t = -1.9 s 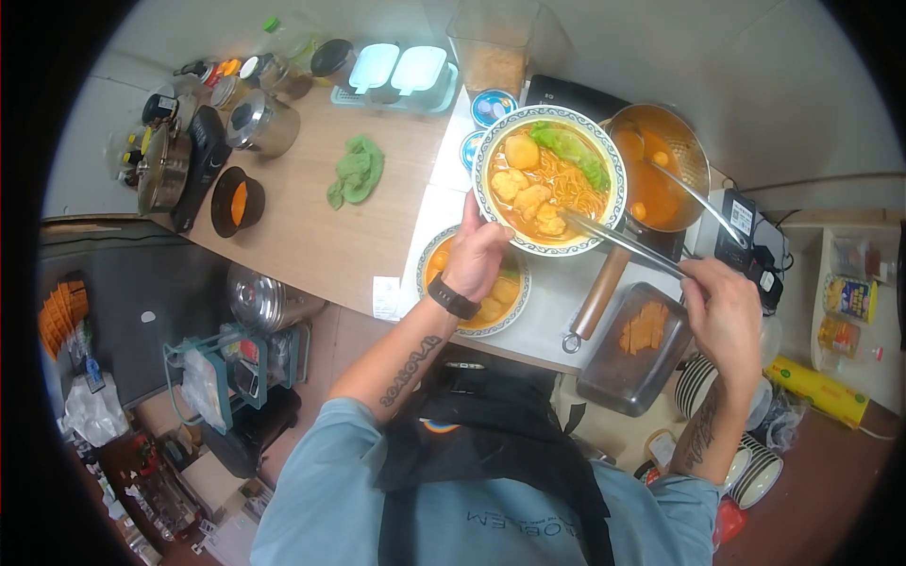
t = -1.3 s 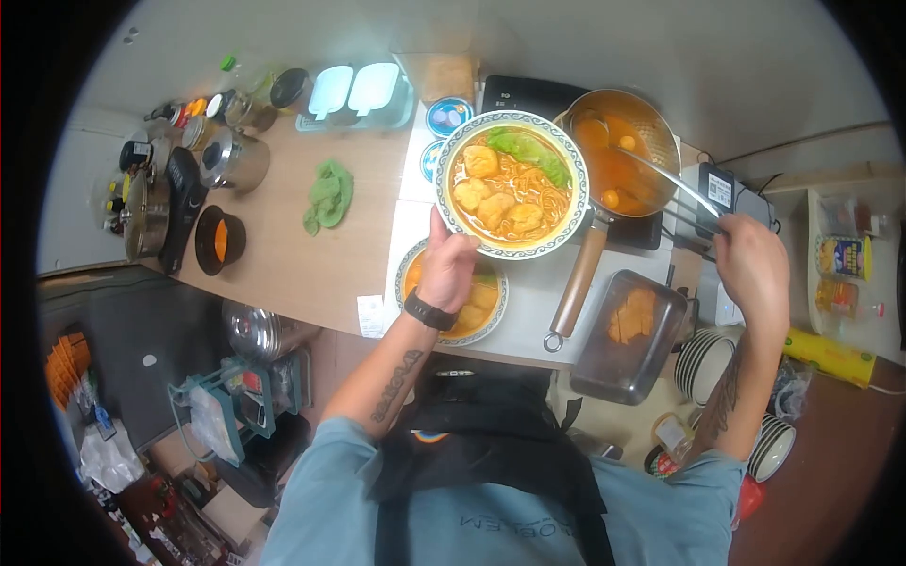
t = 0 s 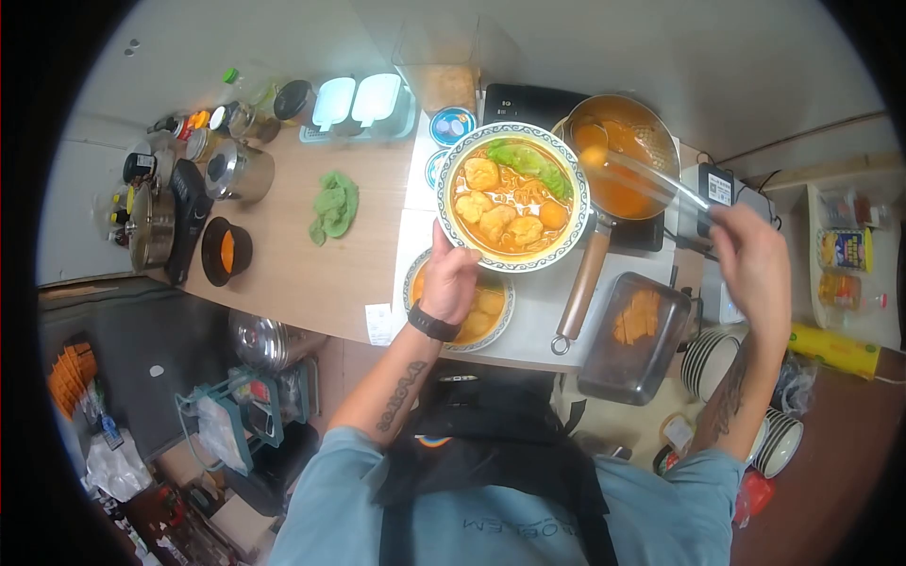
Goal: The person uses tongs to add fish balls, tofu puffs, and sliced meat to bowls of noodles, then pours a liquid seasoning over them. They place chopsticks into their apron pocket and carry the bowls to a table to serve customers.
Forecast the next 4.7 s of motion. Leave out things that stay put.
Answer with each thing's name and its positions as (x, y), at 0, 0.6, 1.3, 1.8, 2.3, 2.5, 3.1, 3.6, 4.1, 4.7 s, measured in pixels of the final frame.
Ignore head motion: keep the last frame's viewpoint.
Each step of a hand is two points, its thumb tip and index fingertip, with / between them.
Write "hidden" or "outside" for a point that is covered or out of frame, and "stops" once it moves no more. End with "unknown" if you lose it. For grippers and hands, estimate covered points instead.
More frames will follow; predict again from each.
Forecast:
patterned bowl of noodles: (512, 197) (512, 222) (447, 323) (448, 348) (510, 340) (519, 336) (531, 328) (505, 322) (483, 325) (515, 323)
metal tongs: (662, 187) (648, 307) (681, 316) (650, 341) (702, 379) (665, 401) (631, 441) (680, 395) (635, 379) (578, 388)
fish ball: (593, 157) (579, 401) stops
bunch of meat slices: (638, 316) (638, 316) (642, 324) (615, 344) (671, 369) (620, 375) (558, 377) (535, 363) stops
single meat slice: hidden hidden hidden hidden (606, 366) (606, 366) (606, 366) (606, 366) (598, 374) (531, 364)
left hand: (475, 251)/(460, 199) (453, 290)/(454, 230) (441, 410)/(439, 353) (459, 435)/(449, 381) (495, 434)/(486, 371) (502, 438)/(493, 372) (487, 430)/(485, 368) (470, 419)/(470, 361) (467, 417)/(458, 360) (475, 420)/(461, 354)
right hand: (723, 232)/(720, 216) (699, 368)/(703, 349) (721, 315)/(716, 311) (689, 333)/(686, 327) (751, 391)/(749, 387) (728, 416)/(723, 410) (677, 469)/(684, 455) (715, 417)/(718, 407) (667, 388)/(666, 381) (633, 421)/(634, 408)

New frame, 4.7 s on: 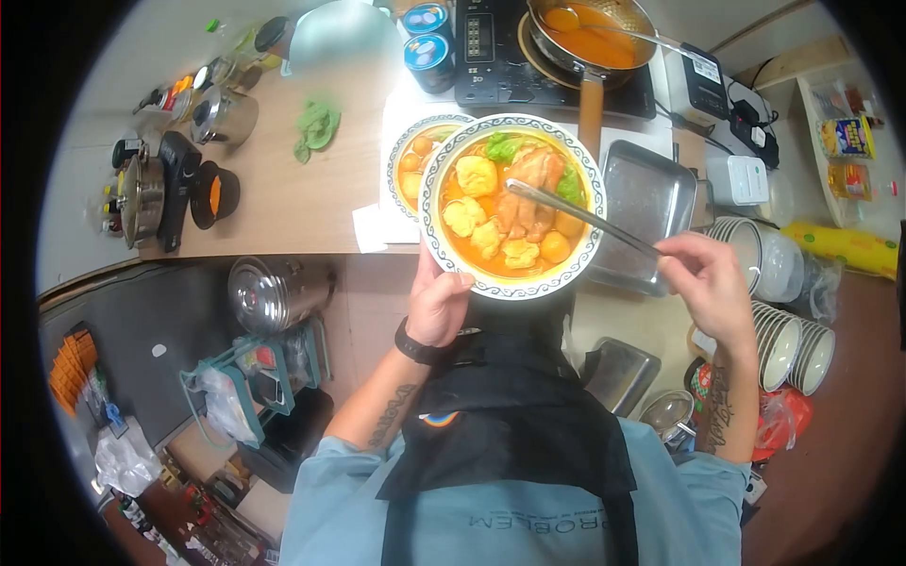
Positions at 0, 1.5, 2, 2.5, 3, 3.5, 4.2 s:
patterned bowl of noodles: (512, 207) (478, 185) (354, 197) (288, 210) (282, 199) stops
metal tongs: (587, 218) (673, 271) (652, 237) (528, 201) hidden hidden hidden
single meat slice: (527, 195) (284, 191) stops
blue milk can: (429, 61) (429, 61) (429, 61) (429, 61) (429, 61) (423, 63) (413, 71)
left hand: (468, 278)/(448, 211) (437, 263)/(419, 200) (336, 263)/(330, 222) (274, 256)/(268, 229) (261, 247)/(264, 228) (305, 310)/(312, 302) (286, 339)/(289, 330)
right hand: (664, 263)/(661, 251) (683, 290)/(678, 274) (652, 280)/(669, 272) (486, 257)/(494, 243) (410, 35)/(450, 2) (409, 84)/(442, 36) outside

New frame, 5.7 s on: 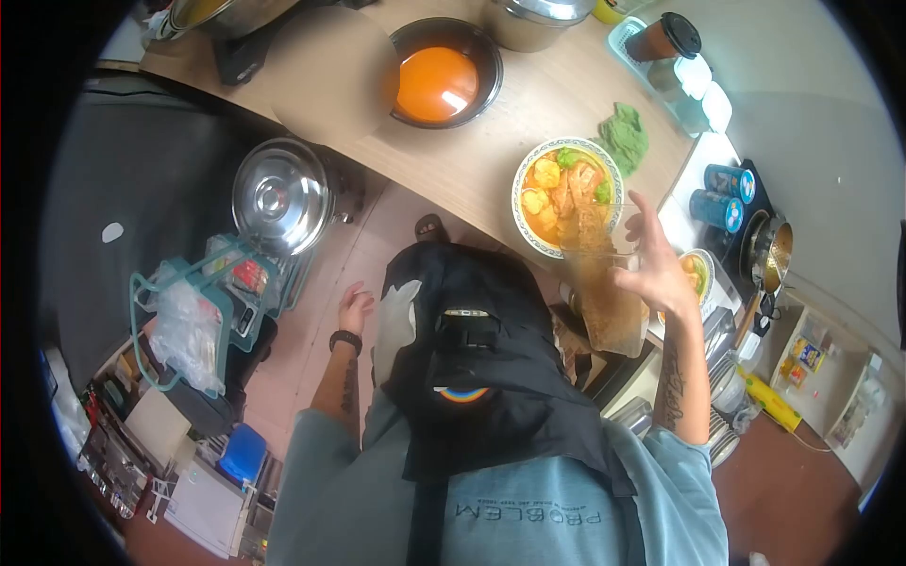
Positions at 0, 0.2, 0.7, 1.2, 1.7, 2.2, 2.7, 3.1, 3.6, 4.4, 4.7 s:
clear pitcher of fried garnish: (609, 290) (611, 287) (615, 286) (614, 290) (698, 352) (676, 353) (679, 352) (678, 349) (798, 233) (750, 138) (750, 138)
left hand: (364, 293)/(361, 282) (370, 288)/(368, 276) (360, 289)/(358, 278) (365, 276)/(364, 265) (394, 255)/(392, 245) (440, 258)/(437, 246) (443, 255)/(439, 242) (443, 259)/(441, 247) (439, 267)/(435, 253) (460, 304)/(454, 289) (433, 285)/(428, 269)
right hand: (619, 274)/(639, 194) (616, 272)/(633, 189) (624, 277)/(645, 197) (634, 294)/(660, 217) (727, 366)/(755, 321) (707, 355)/(727, 313) (708, 361)/(734, 321) (707, 361)/(731, 319) (833, 288)/(871, 275) (731, 226)/(755, 221) (732, 224)/(753, 219)

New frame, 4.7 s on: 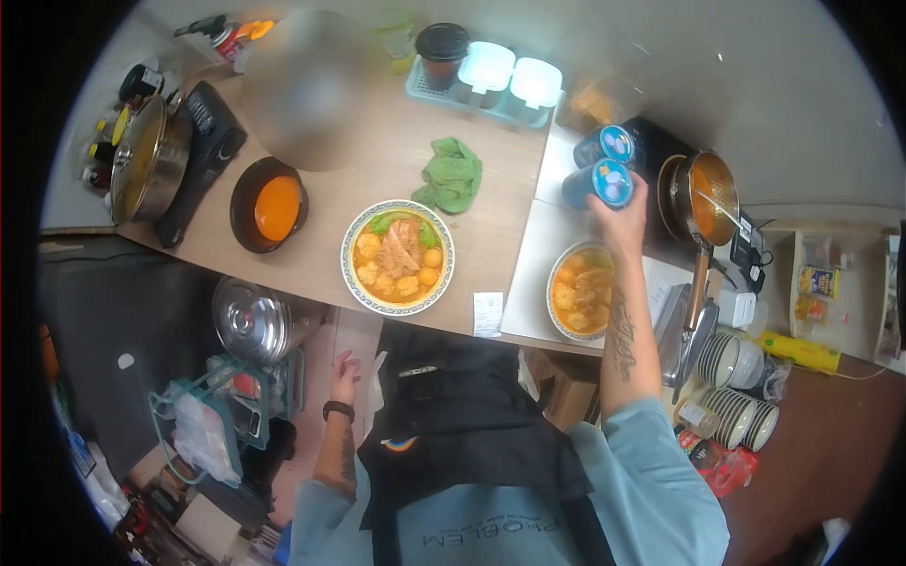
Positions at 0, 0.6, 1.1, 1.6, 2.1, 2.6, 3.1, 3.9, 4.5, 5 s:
blue milk can: (599, 185) (458, 254) (404, 256) (374, 266) (414, 256) (308, 343) (271, 531) (255, 520) hidden hidden
left hand: (353, 363)/(350, 350) (340, 384)/(338, 374) (331, 401)/(334, 394) (328, 395)/(331, 387) (322, 409)/(322, 400) (399, 488)/(400, 479) (398, 544)/(402, 540) outside (328, 559)/(328, 556) (339, 495)/(339, 487)
right hand: (589, 196)/(625, 173) (439, 290)/(434, 232) (377, 288)/(378, 227) (353, 303)/(354, 242) (395, 286)/(386, 232) (301, 380)/(267, 334) (280, 551)/(259, 545) (253, 530)/(261, 523) outside/(331, 547) (456, 529)/(459, 518)

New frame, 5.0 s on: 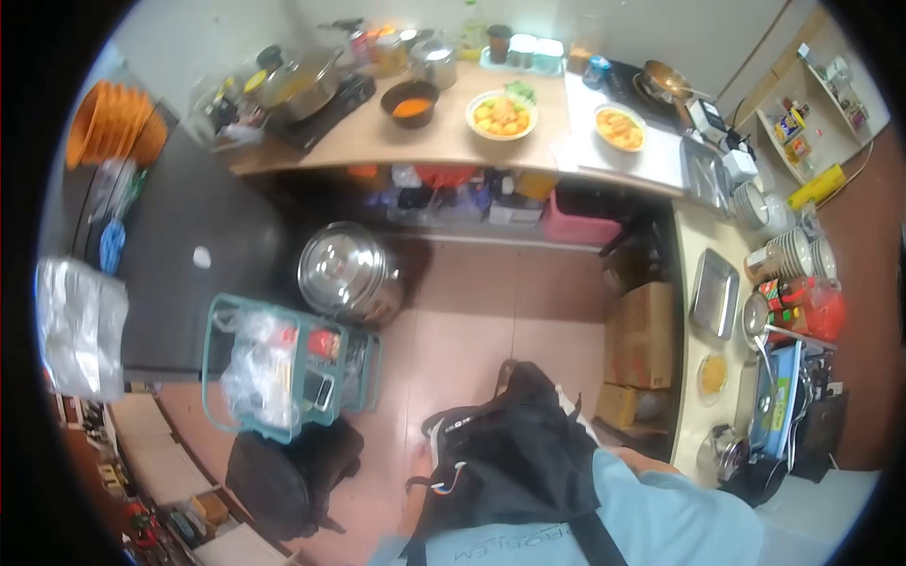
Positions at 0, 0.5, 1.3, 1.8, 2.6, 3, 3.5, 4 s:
blue milk can: (596, 71) (596, 71) (594, 61) (537, 81) (516, 76) (515, 71) (532, 81) (622, 91)
left hand: (427, 445)/(427, 439) (432, 317)/(428, 318) (479, 277)/(471, 281) (461, 251)/(451, 253) (457, 285)/(449, 292) (450, 283)/(444, 290) (451, 275)/(443, 281) (449, 254)/(442, 261)
right hand: (584, 447)/(582, 438) (612, 137)/(624, 123) (586, 60)/(601, 56) (544, 87)/(525, 69) (522, 80)/(502, 65) (519, 74)/(502, 58) (531, 86)/(527, 66) (612, 92)/(623, 76)

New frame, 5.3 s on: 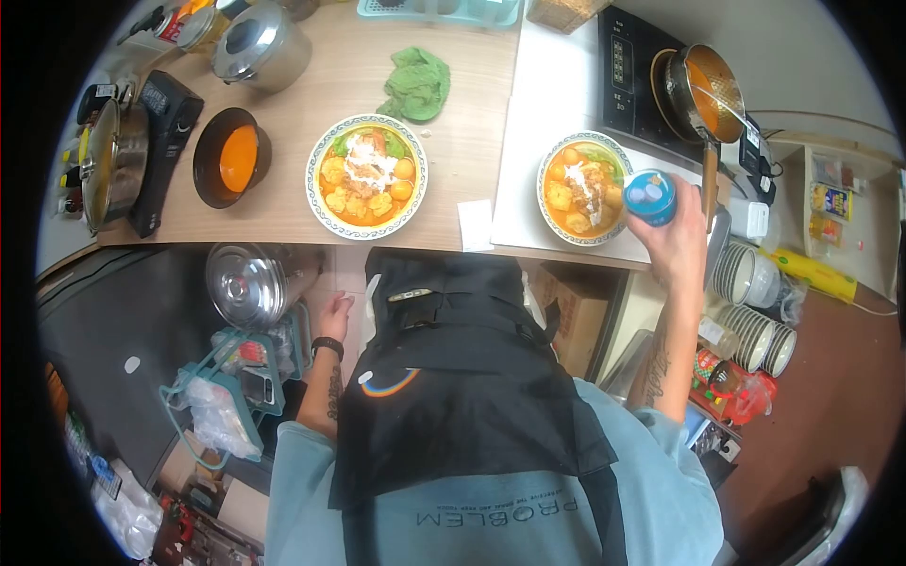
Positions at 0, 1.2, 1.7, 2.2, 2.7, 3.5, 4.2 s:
blue milk can: (650, 200) (578, 53) (571, 46) stops
wrapped chopsticks: hidden hidden hidden hidden (212, 432) (230, 439) (340, 380)
left hand: (348, 298)/(343, 292) (362, 322)/(355, 316) (338, 384)/(330, 380) (225, 438)/(221, 433) (221, 439)/(221, 435) (218, 466)/(201, 446) (226, 425)/(228, 419)
right hand: (633, 216)/(668, 178) (571, 57)/(600, 36) (430, 223)/(426, 223) (380, 409)/(394, 397) (361, 426)/(376, 407) (246, 454)/(252, 451) (361, 405)/(368, 400)

